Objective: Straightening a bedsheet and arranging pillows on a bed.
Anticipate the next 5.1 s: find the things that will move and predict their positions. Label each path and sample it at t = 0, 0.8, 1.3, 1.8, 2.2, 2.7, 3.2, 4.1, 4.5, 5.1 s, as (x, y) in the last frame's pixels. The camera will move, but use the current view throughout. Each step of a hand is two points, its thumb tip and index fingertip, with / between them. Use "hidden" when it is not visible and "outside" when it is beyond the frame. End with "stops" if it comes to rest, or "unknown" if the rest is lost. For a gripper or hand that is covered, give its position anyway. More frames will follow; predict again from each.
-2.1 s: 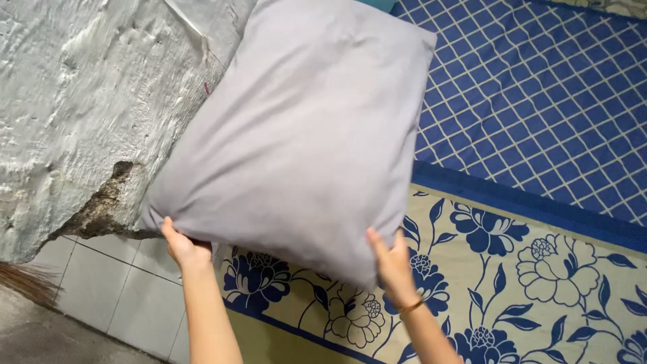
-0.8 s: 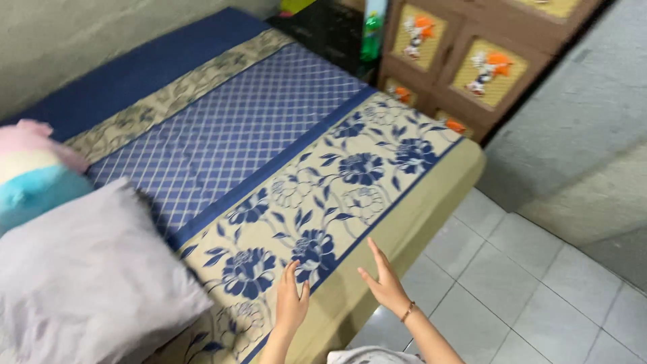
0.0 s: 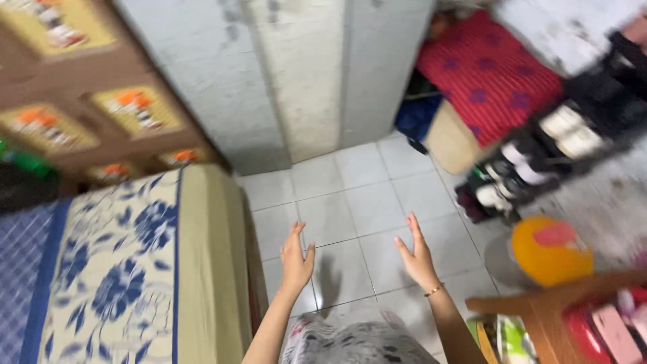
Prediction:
red striped pillow with blue motifs: (489, 77) (489, 77) (489, 77) (489, 77) (489, 77) (489, 77) (447, 104) (446, 77) (444, 70) (416, 76)
left hand: (311, 246)/(302, 225) (387, 140)/(386, 124) (410, 103)/(411, 90) (425, 76)/(426, 63) (437, 77)/(439, 67) (440, 93)/(451, 84) (432, 97)/(452, 79) (435, 84)/(442, 77) (424, 76)/(433, 69) (396, 85)/(399, 74)
right hand: (396, 240)/(413, 215) (459, 165)/(479, 154) (478, 111)/(499, 103) (486, 98)/(505, 93) (486, 85)/(509, 73) (470, 110)/(494, 99) (468, 119)/(487, 120) (458, 88)/(464, 97) (460, 81)/(465, 88) (440, 77)/(444, 81)

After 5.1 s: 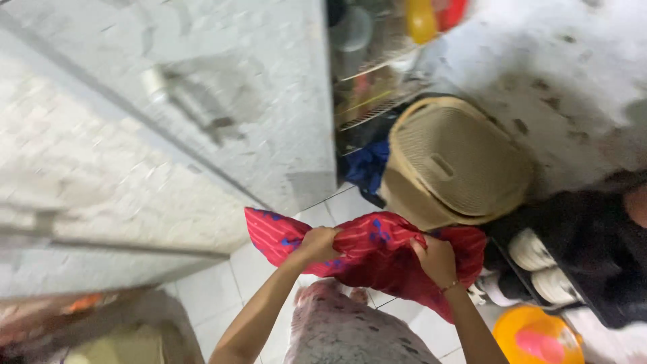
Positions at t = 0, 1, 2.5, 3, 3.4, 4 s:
red striped pillow with blue motifs: (372, 255) outside outside outside outside outside
left hand: (343, 256)/(345, 229) outside outside outside outside outside
right hand: (411, 239)/(418, 239) outside (77, 359)/(97, 354) outside (102, 345)/(106, 339) (82, 346)/(88, 333)

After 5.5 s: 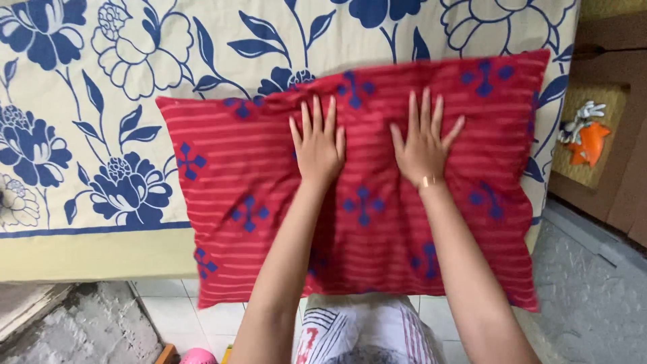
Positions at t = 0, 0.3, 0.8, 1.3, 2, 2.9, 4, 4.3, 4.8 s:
red striped pillow with blue motifs: (364, 187) (359, 204) (371, 196) (375, 201) (365, 205) (347, 191) (367, 219) (371, 200) (362, 200)
left hand: (343, 131)/(331, 101) (352, 186)/(343, 157) (352, 144)/(344, 114) (402, 176)/(397, 147) (375, 216)/(371, 187) (403, 223)/(408, 198) (313, 237)/(299, 213) (319, 221)/(301, 197) (314, 222)/(298, 199)
right hand: (392, 130)/(416, 95) (397, 191)/(417, 157) (413, 146)/(446, 110) (446, 183)/(481, 161) (418, 225)/(459, 202) (428, 224)/(463, 205) (360, 247)/(390, 216) (342, 217)/(366, 179) (337, 230)/(355, 193)

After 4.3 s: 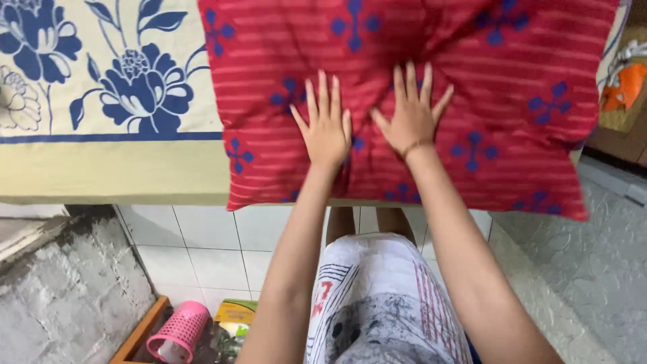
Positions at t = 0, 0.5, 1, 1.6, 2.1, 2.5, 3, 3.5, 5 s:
red striped pillow with blue motifs: (404, 86) (392, 93) (388, 89) (386, 84) (375, 83) (367, 73) (369, 74) (352, 63) (381, 85)
left hand: (348, 110)/(332, 78) (340, 118)/(326, 89) (298, 183)/(279, 162) (303, 159)/(285, 140) (281, 126)/(260, 108) (282, 81)/(261, 48) (289, 70)/(266, 42) (267, 38)/(250, 5) (301, 91)/(279, 64)
right hand: (371, 110)/(400, 65) (361, 132)/(384, 89) (326, 190)/(327, 161) (330, 168)/(332, 139) (336, 139)/(333, 128) (319, 62)/(340, 8) (320, 73)/(337, 21) (277, 50)/(276, 2) (331, 93)/(343, 54)

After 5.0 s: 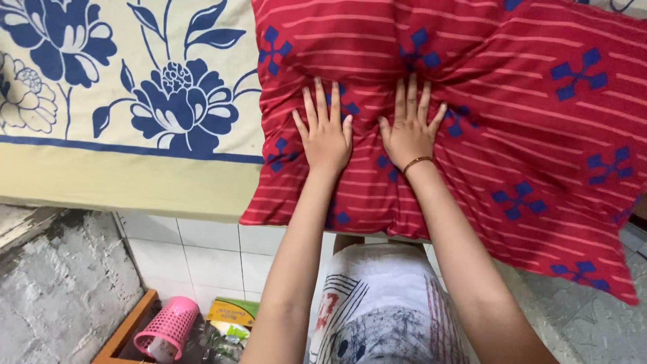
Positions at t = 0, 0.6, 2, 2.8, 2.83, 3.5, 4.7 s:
red striped pillow with blue motifs: (445, 121) (459, 136) (505, 157) (465, 172) (470, 167) (476, 165) (463, 338)
left hand: (351, 115)/(333, 83) (349, 148)/(329, 120) (484, 200)/(492, 168) (484, 171)/(492, 137) (488, 159)/(498, 125) (354, 53)/(332, 28) (231, 199)/(235, 190)
right hand: (381, 119)/(403, 79) (383, 157)/(397, 124) (512, 196)/(534, 180) (490, 168)/(540, 137) (495, 155)/(549, 124) outside outside

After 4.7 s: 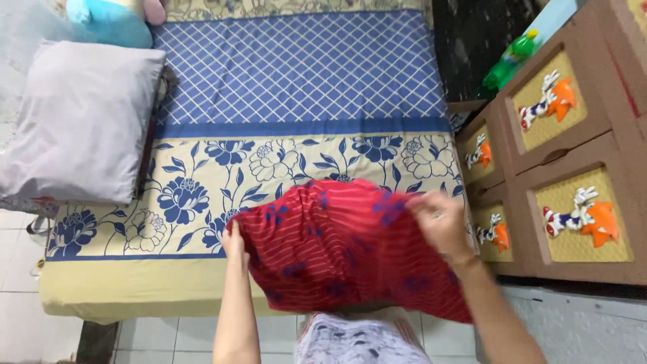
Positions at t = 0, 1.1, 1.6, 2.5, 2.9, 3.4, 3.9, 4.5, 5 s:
red striped pillow with blue motifs: (349, 248) (319, 234) (313, 203) (332, 248) (334, 246) (309, 235) (344, 249) (310, 254) (372, 263)
left hand: (234, 220)/(236, 218) (305, 181)/(302, 167) (190, 137)/(189, 127) (366, 189)/(367, 178) (369, 208)/(357, 187) (363, 193)/(356, 180) (383, 258)/(383, 216) (365, 229)/(348, 217) (340, 238)/(342, 225)
right hand: (411, 206)/(412, 205) (368, 256)/(395, 212) (457, 207)/(450, 199) (406, 195)/(406, 187) (435, 184)/(425, 187) (365, 225)/(366, 210) (366, 205)/(364, 205) (389, 231)/(394, 227) (349, 241)/(361, 237)

